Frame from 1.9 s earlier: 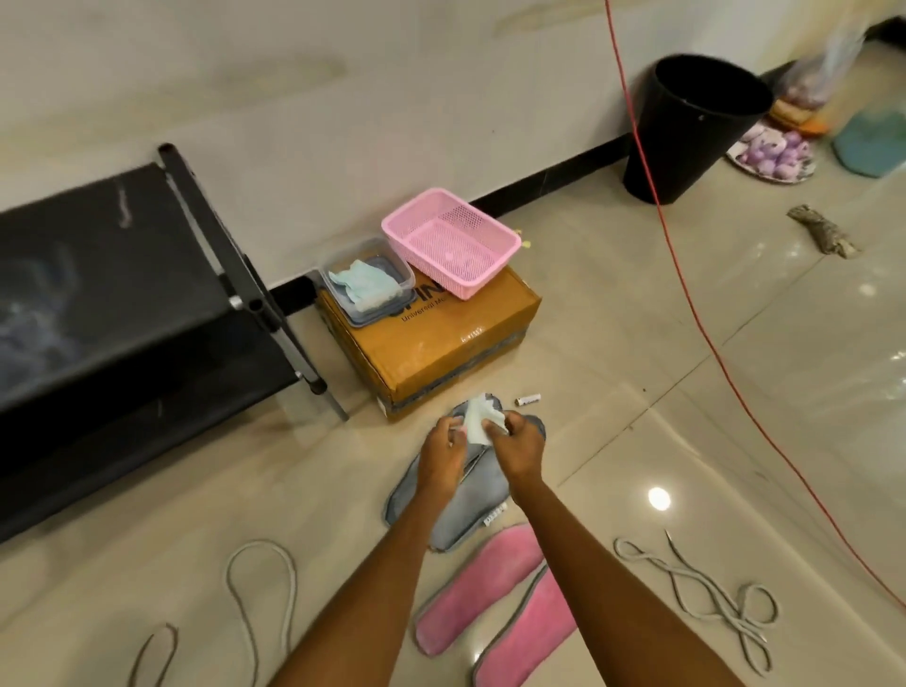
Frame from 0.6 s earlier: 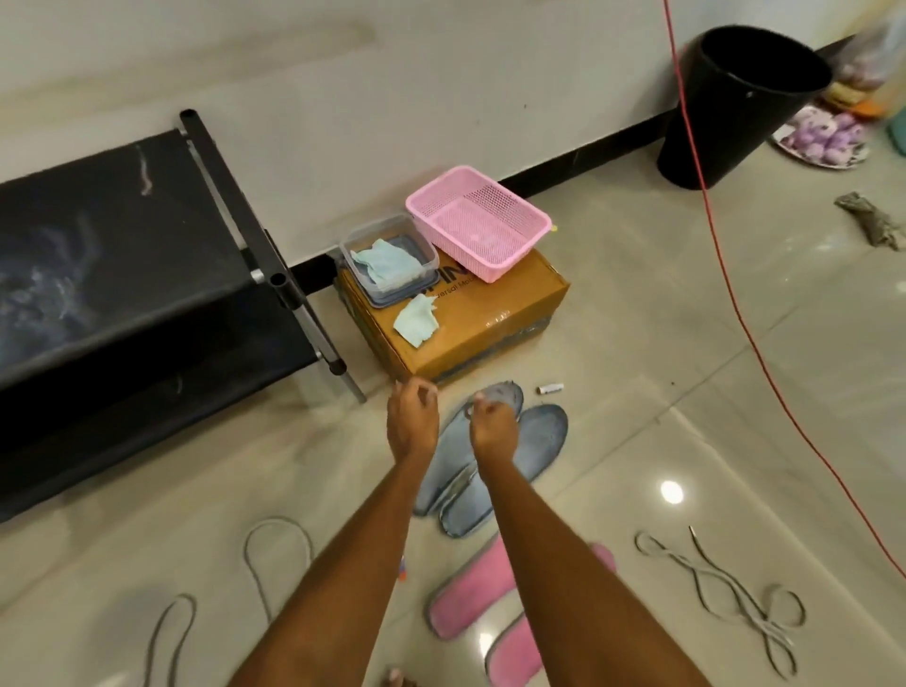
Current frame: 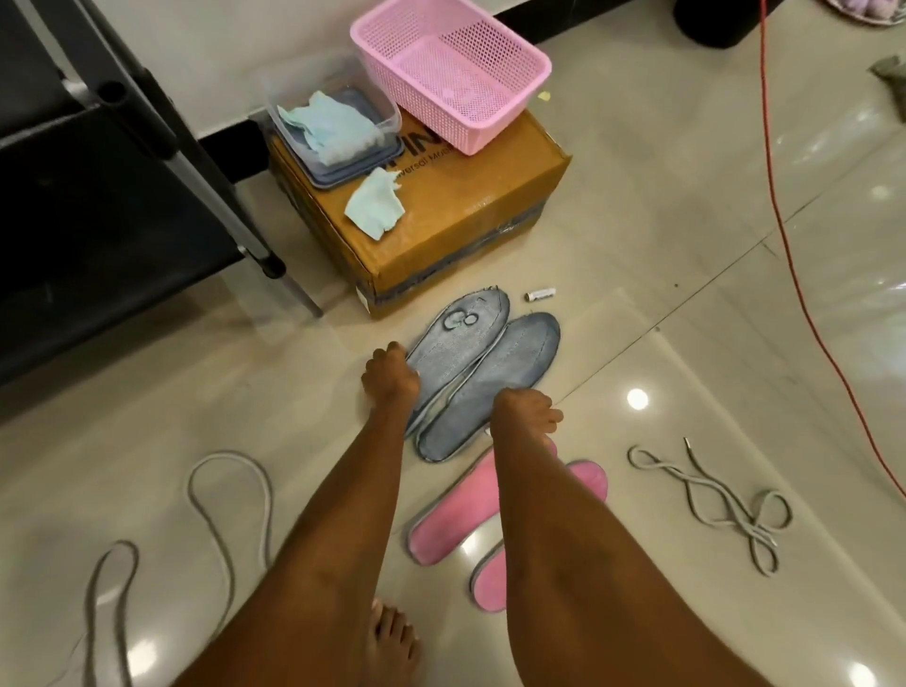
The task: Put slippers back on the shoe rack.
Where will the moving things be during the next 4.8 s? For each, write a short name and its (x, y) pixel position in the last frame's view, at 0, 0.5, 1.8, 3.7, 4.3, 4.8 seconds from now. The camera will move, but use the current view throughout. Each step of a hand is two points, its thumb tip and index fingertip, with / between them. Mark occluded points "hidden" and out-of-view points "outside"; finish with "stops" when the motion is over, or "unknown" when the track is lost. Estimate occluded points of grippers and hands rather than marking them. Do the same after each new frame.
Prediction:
gray slipper insole: (447, 354) (387, 375) outside hidden hidden hidden
gray slipper insole: (491, 385) (491, 387) outside hidden hidden hidden
pink slipper insole: (464, 507) (464, 507) hidden (497, 505) (501, 512) (460, 488)
pink slipper insole: (498, 571) (498, 571) hidden (559, 539) (549, 532) (541, 512)
left hand: (411, 368)/(400, 354) (383, 384)/(379, 374) outside (454, 494)/(445, 481) (472, 499)/(468, 488) (449, 483)/(441, 475)
right hand: (520, 401)/(529, 405) (514, 388)/(511, 399) outside (536, 538)/(554, 545) (546, 541)/(548, 543) (542, 540)/(541, 528)

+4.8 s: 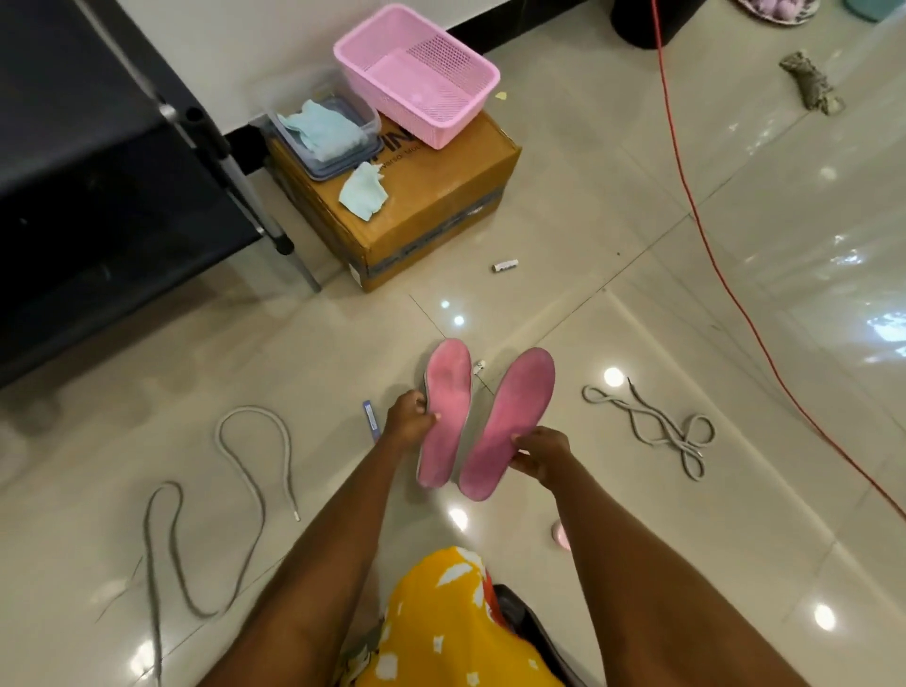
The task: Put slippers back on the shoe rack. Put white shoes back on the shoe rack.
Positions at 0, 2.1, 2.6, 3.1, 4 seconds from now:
pink slipper insole: (444, 411) hidden (20, 317) (8, 323) hidden
pink slipper insole: (507, 422) (87, 282) (73, 283) (7, 320) hidden
right hand: (512, 451)/(510, 442) (127, 267)/(129, 269) (119, 272)/(128, 267) outside outside

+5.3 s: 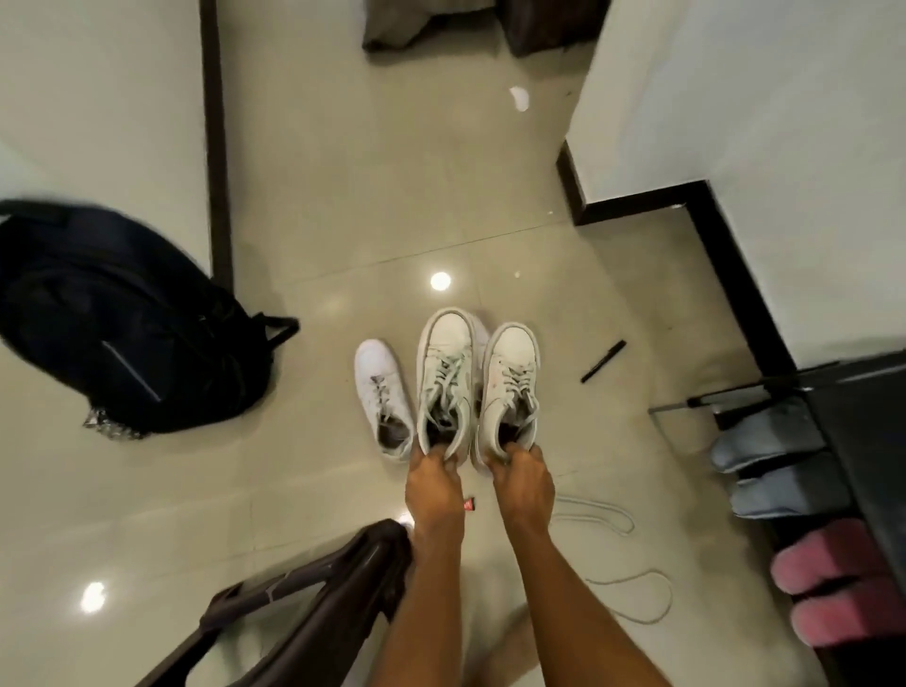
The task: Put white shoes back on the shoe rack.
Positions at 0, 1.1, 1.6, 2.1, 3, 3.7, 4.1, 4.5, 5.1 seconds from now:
off-white sneaker: (446, 385) outside outside outside stops
off-white sneaker: (510, 392) outside outside outside stops
white sneaker: (384, 398) (384, 398) (384, 398) (384, 398) (385, 401) (468, 373) (708, 365) outside outside
white sneaker: (477, 344) (477, 344) (477, 344) (477, 344) (478, 371) (542, 380) (848, 455) outside outside
left hand: (445, 461)/(446, 452) outside/(902, 435) (895, 436)/(871, 429) (843, 446)/(826, 414) (413, 467)/(396, 443) (480, 453)/(476, 436) (760, 539)/(762, 502) outside outside
right hand: (495, 455)/(503, 450) outside outside outside (486, 447)/(489, 416) (551, 447)/(553, 435) (895, 630)/(862, 595) outside outside

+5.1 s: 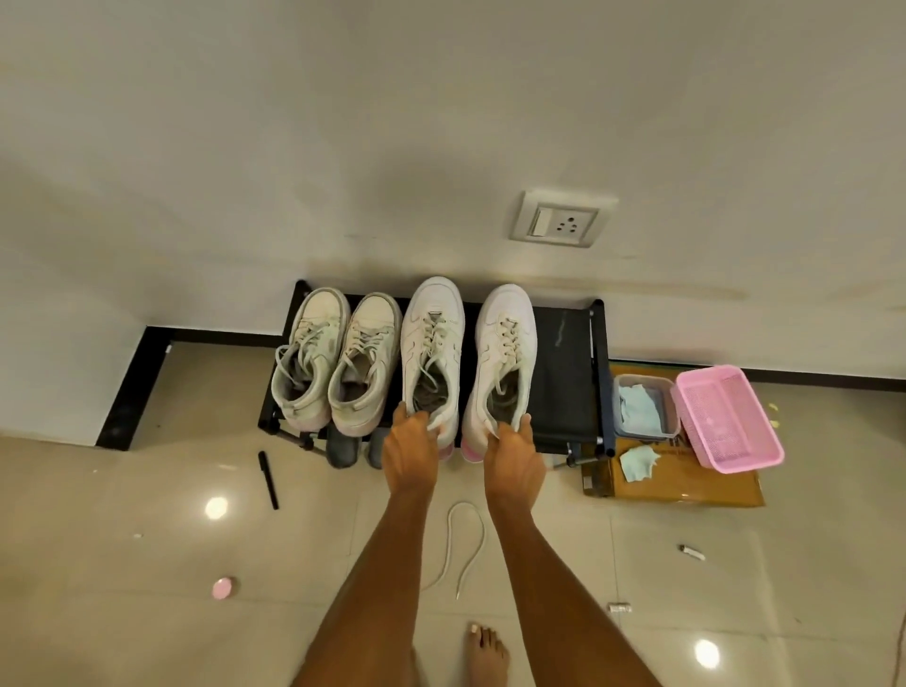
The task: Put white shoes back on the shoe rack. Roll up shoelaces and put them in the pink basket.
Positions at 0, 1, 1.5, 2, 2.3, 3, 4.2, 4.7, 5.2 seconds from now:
gray-white shoelace: (450, 545) (450, 545) (450, 545) (446, 569) (451, 617) outside outside outside outside
left hand: (428, 427)/(422, 419) (418, 539)/(415, 527) (439, 574)/(447, 570) (464, 555)/(459, 560) (449, 583)/(446, 634) outside outside outside unknown
right hand: (500, 435)/(500, 434) (493, 542)/(486, 516) (483, 569)/(469, 550) (459, 560)/(458, 556) (448, 595)/(450, 589) outside unknown

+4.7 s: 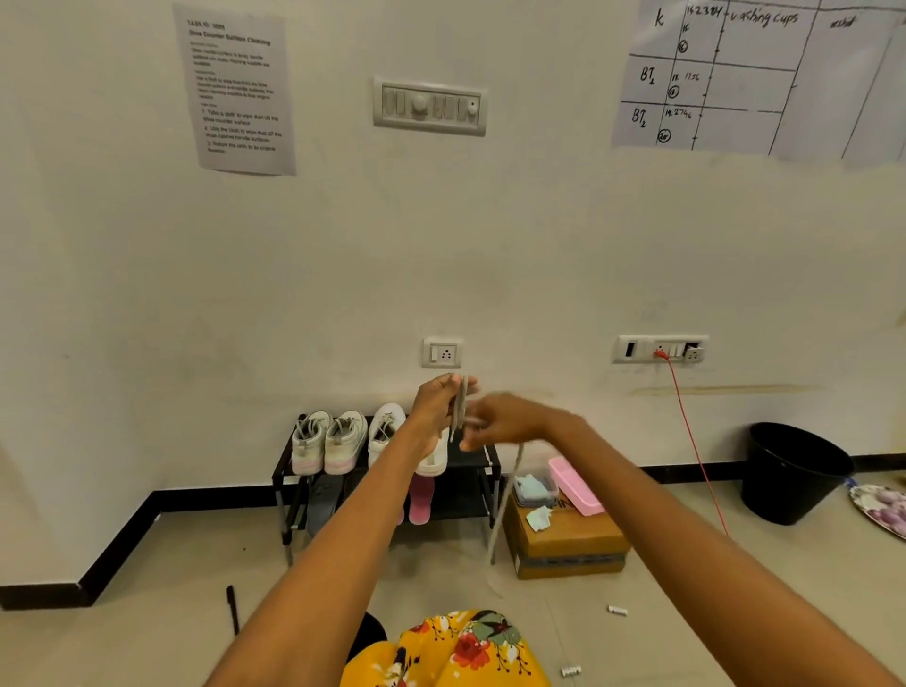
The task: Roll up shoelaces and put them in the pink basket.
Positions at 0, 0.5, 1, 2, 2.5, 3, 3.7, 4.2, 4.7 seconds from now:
gray-white shoelace: (460, 407) (462, 383) (458, 414) (448, 424) (426, 426) (473, 461) (567, 476) (581, 504) (593, 470)
left hand: (456, 376)/(475, 383) (448, 358)/(474, 358) (460, 397)/(482, 409) (437, 391)/(473, 422) (410, 405)/(440, 408) (467, 414)/(500, 443) (546, 451)/(569, 483) (570, 489)/(577, 510) (582, 456)/(589, 465)
right hand: (461, 444)/(475, 445) (468, 425)/(465, 431) (460, 355)/(470, 369) (469, 388)/(472, 405) (448, 449)/(442, 446) (468, 466)/(469, 420) (543, 484)/(549, 479) (574, 502)/(570, 509) (592, 470)/(590, 475)

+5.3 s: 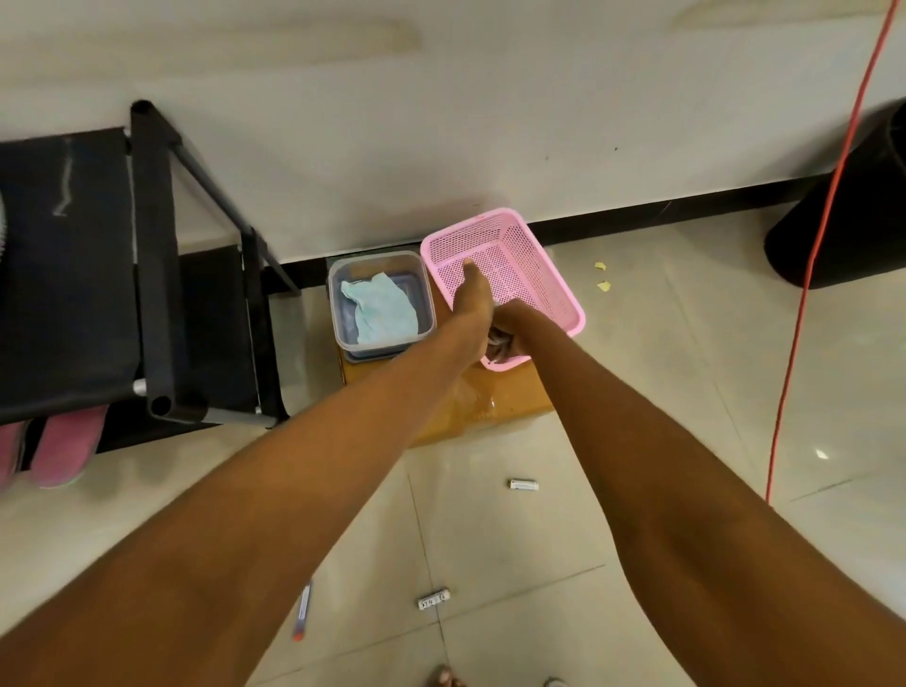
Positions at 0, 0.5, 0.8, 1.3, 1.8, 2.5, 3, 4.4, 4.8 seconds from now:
left hand: (475, 260)/(486, 277) (480, 263)/(487, 281) (503, 276)/(503, 290) (644, 670)/outside outside outside (682, 681)/(680, 682) unknown
right hand: (492, 323)/(490, 336) (503, 320)/(502, 323) (534, 310)/(520, 306) outside outside outside outside unknown

